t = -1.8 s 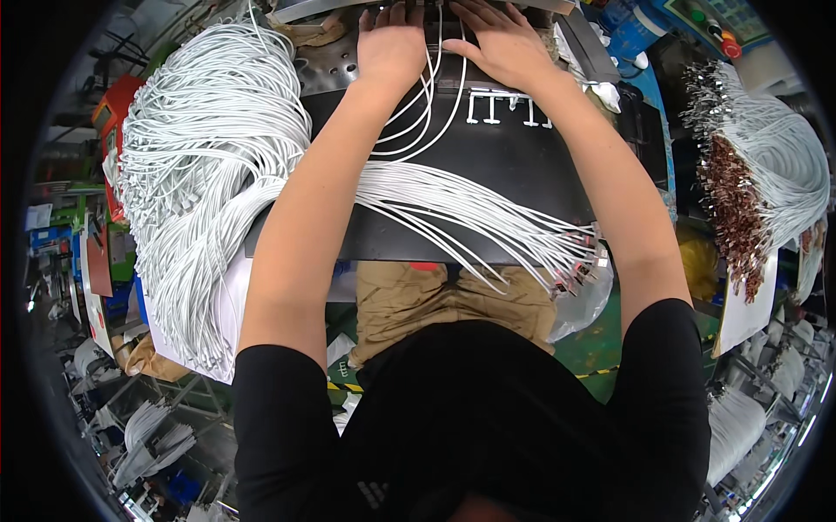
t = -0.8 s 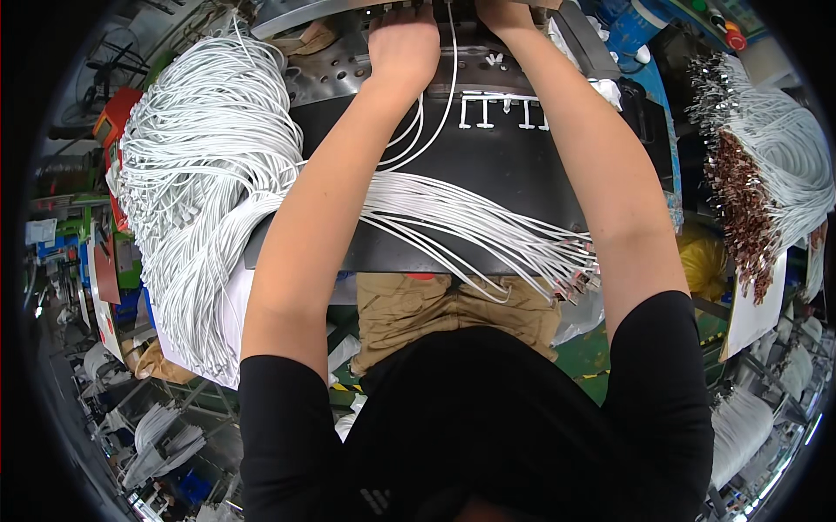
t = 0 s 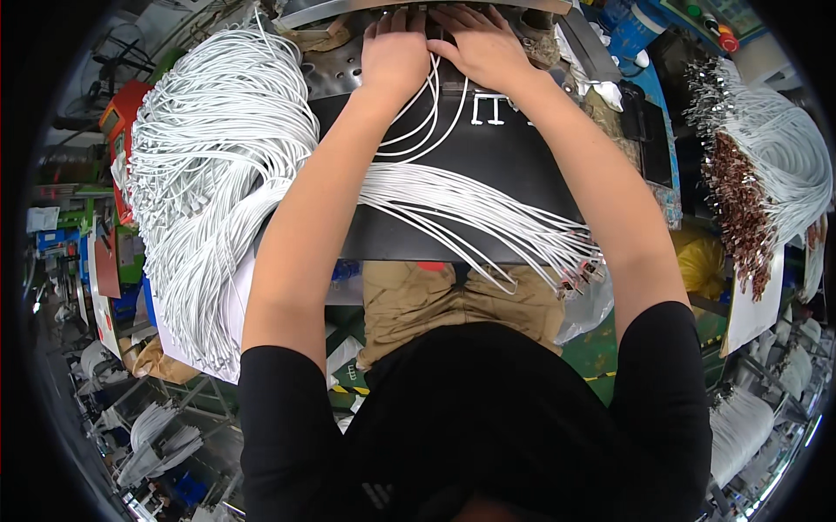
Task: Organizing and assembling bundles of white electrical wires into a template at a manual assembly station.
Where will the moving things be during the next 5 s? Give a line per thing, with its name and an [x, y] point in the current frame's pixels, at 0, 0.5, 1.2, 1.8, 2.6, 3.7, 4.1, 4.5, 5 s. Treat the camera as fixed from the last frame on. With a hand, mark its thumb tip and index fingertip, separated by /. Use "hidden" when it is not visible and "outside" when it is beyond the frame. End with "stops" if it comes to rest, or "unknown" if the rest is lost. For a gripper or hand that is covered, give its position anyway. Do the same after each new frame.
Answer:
white plastic runner: [496, 107] [496, 107] [496, 107] [496, 107] [519, 128] hidden hidden hidden hidden
set of four white cables: [431, 115] [433, 113] [442, 91] stops
bundle of white cables with copper plugs: [464, 209] [464, 209] [464, 209] [464, 209] [506, 204] [476, 161] [458, 167] [456, 167] [498, 189]
left hand: [430, 32]/[425, 0] [437, 29]/[425, 2] [337, 260]/[347, 265] [336, 267]/[344, 268] [487, 209]/[505, 166] [406, 138]/[393, 142] [393, 140]/[385, 149] [419, 135]/[409, 134] [509, 240]/[510, 251]
right hand: [434, 36]/[437, 9] [463, 38]/[470, 12] [545, 286]/[548, 273] [546, 306]/[547, 290] [548, 153]/[539, 147] [514, 181]/[535, 131] [496, 135]/[492, 116] [519, 143]/[516, 118] [531, 179]/[514, 164]

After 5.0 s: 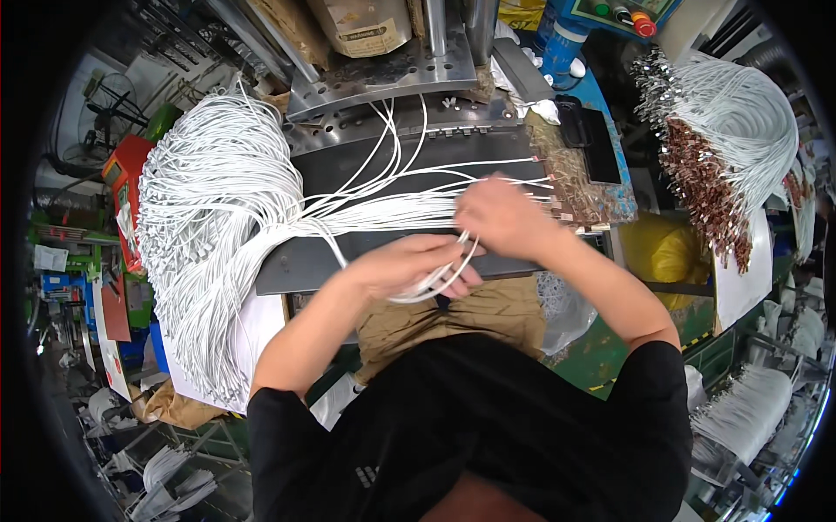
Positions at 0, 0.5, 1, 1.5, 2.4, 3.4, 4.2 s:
metal fixture bar: [460, 130] [460, 130] [457, 133] [468, 130] [473, 130] [479, 142] [468, 157]
set of four white cables: [438, 278] [428, 213] [435, 188] [446, 191] [449, 196] [442, 199] [460, 219]
left hand: [463, 255]/[469, 266] [458, 173]/[469, 182] [451, 147]/[458, 154] [472, 168]/[475, 177] [463, 155]/[465, 167] [444, 154]/[445, 172] [400, 96]/[369, 98]
right hand: [482, 202]/[465, 191] [477, 154]/[480, 146] [490, 151]/[474, 125] [491, 140]/[479, 140] [483, 154]/[481, 142] [482, 164]/[481, 147] [462, 96]/[468, 83]

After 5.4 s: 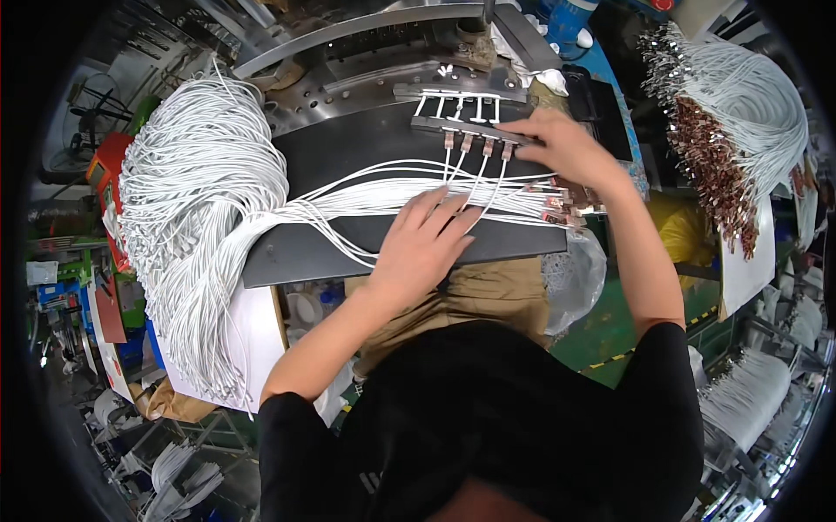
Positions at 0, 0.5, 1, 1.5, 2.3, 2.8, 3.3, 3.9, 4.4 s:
metal fixture bar: [470, 129] [389, 34] hidden hidden hidden hidden hidden hidden hidden
set of four white cables: [468, 189] [392, 96] [398, 116] [393, 115] [395, 121] [401, 130] [400, 130] [396, 130] [393, 134]
left hand: [466, 236]/[466, 218] [426, 141]/[412, 137] [413, 45]/[398, 46] [400, 39]/[388, 31] [353, 62]/[349, 40] [332, 46]/[323, 38] [334, 40]/[333, 35] [329, 42]/[329, 37] [336, 48]/[327, 37]
right hand: [517, 140]/[512, 122] [425, 21]/[423, 18] [421, 4]/[427, 2] [416, 4]/outside [358, 71]/[361, 38] [358, 61]/[369, 60] [360, 61]/[359, 53] [372, 54]/[370, 42] [358, 51]/[355, 38]

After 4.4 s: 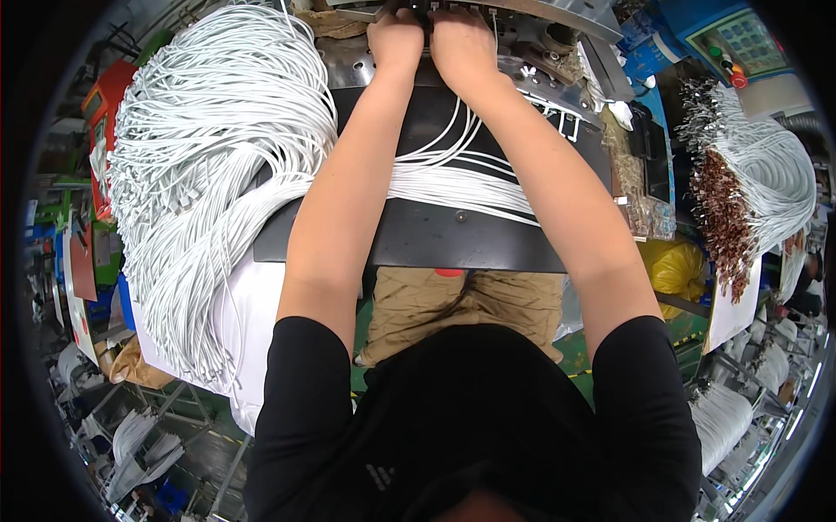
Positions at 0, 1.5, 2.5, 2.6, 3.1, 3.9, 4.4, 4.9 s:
set of four white cables: [464, 120] [468, 102] stops
bundle of white cables with copper plugs: [464, 187] [464, 187] [464, 187] [464, 187] [487, 195] [517, 194] [449, 148] [477, 168]
left hand: [404, 12]/outside [339, 273]/[358, 271] [334, 274]/[337, 272] [331, 270]/[340, 269] [511, 260]/[525, 220] [516, 190]/[505, 182] [375, 112]/[367, 124] [439, 140]/[420, 147]
right hand: [441, 22]/[440, 8] [548, 292]/[548, 293] [543, 282]/[546, 265] [535, 277]/[536, 265] [550, 130]/[544, 116] [545, 216]/[559, 179] [508, 151]/[510, 134] [517, 147]/[524, 133]

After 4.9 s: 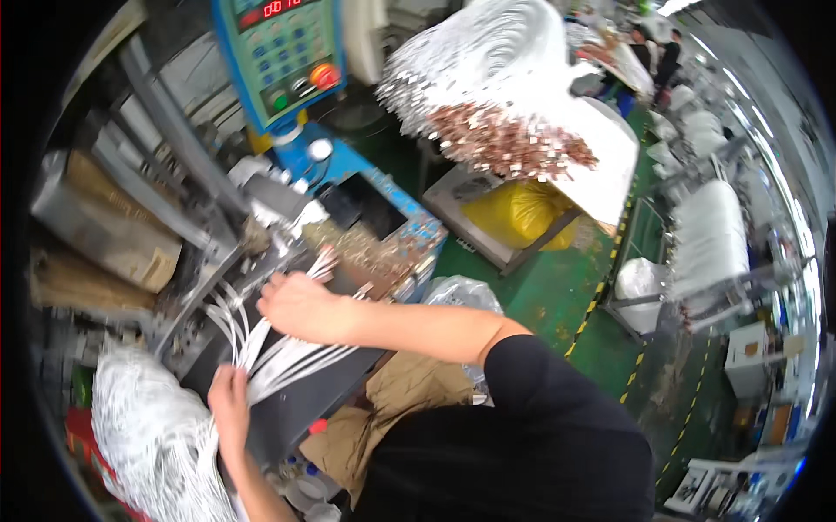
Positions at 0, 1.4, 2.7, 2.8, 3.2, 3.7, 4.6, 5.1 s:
metal fixture bar: hidden [266, 275] [266, 296] [273, 294] [272, 298] [277, 296] [284, 307] [280, 317]
set of four white cables: hidden [285, 329] [292, 359] [292, 361] [295, 361] [294, 361] [310, 364] [310, 364]
bundle of white cables with copper plugs: [277, 355] [309, 370] stops
left hand: [242, 364]/[239, 376] [267, 274]/[275, 271] [301, 315]/[304, 319] [291, 313]/[297, 317] [301, 318]/[307, 323] [289, 315]/[296, 322] [262, 323]/[264, 328] [223, 309]/[235, 311]
right hand: [277, 323]/[273, 310] [294, 251]/[270, 247] [293, 286]/[285, 282] [294, 294]/[287, 284] [300, 300]/[291, 288] [299, 306]/[296, 290] [298, 289]/[298, 275] [196, 223]/[198, 217]

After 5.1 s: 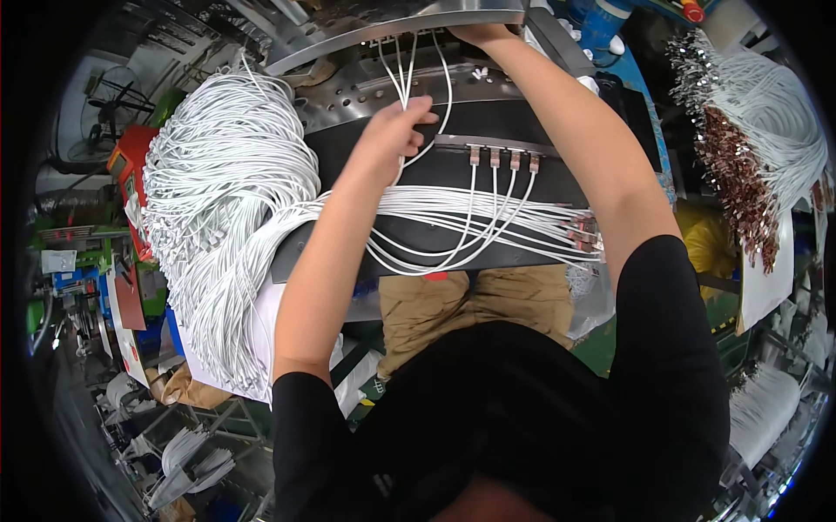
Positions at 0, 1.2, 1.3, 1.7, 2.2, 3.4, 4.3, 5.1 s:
metal fixture bar: [411, 33] [471, 103] stops
metal fixture bar: [496, 144] [496, 144] [496, 144] [478, 140] hidden [405, 30] hidden hidden
set of four white cables: [415, 111] [474, 253] [476, 244] [323, 209] hidden hidden hidden hidden
set of four white cables: [491, 215] [491, 215] [491, 215] [484, 208] [422, 90] [422, 118] stops
left hand: [424, 94]/[426, 106] [469, 287]/[474, 269] [462, 281]/[473, 268] [342, 196]/[336, 176] [461, 117]/[443, 124] [414, 104]/[402, 86] [348, 285]/[355, 284] [445, 272]/[417, 238]
right hand: [435, 4]/[438, 0] [547, 136]/[538, 115] [551, 149]/[539, 125] [535, 149]/[526, 130] [449, 9]/[449, 4] [498, 66]/[504, 45] [546, 276]/[548, 262] [593, 261]/[583, 272]

